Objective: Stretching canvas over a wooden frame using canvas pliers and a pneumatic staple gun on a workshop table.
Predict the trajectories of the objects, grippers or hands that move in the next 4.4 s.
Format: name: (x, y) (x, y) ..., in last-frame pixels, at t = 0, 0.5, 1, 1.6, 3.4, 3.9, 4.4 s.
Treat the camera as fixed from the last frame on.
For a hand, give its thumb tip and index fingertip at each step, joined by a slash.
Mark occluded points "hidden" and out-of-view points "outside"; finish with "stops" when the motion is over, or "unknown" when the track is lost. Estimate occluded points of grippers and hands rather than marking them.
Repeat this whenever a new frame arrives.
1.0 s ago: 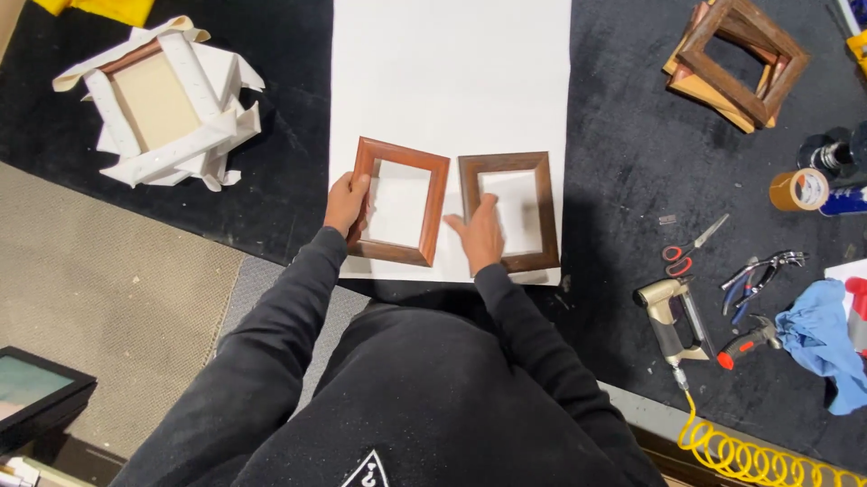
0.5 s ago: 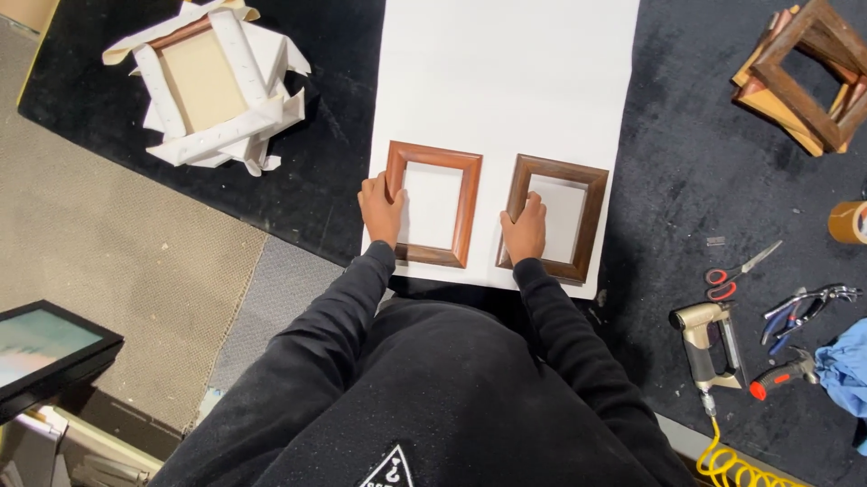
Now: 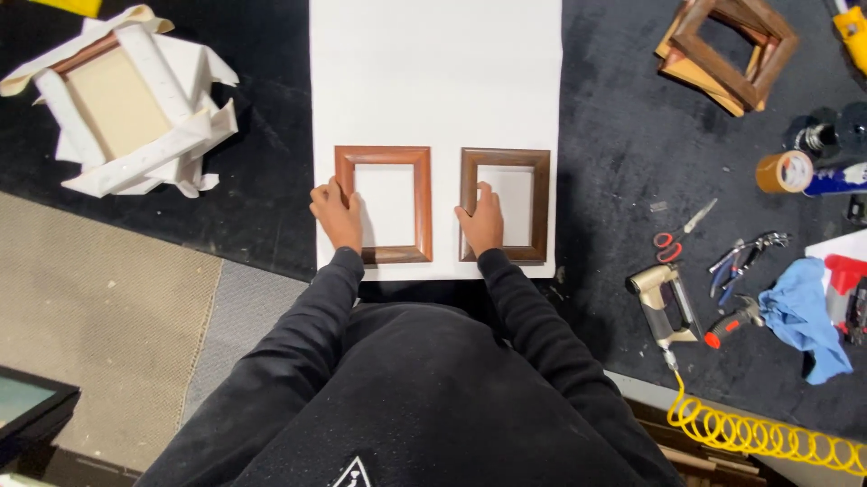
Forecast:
right hand: (458, 207)/(479, 185) (453, 208)/(473, 187) (451, 210)/(473, 188) (454, 243)/(479, 214) (539, 291)/(554, 277) (596, 289)/(608, 281) (712, 297)/(714, 293)

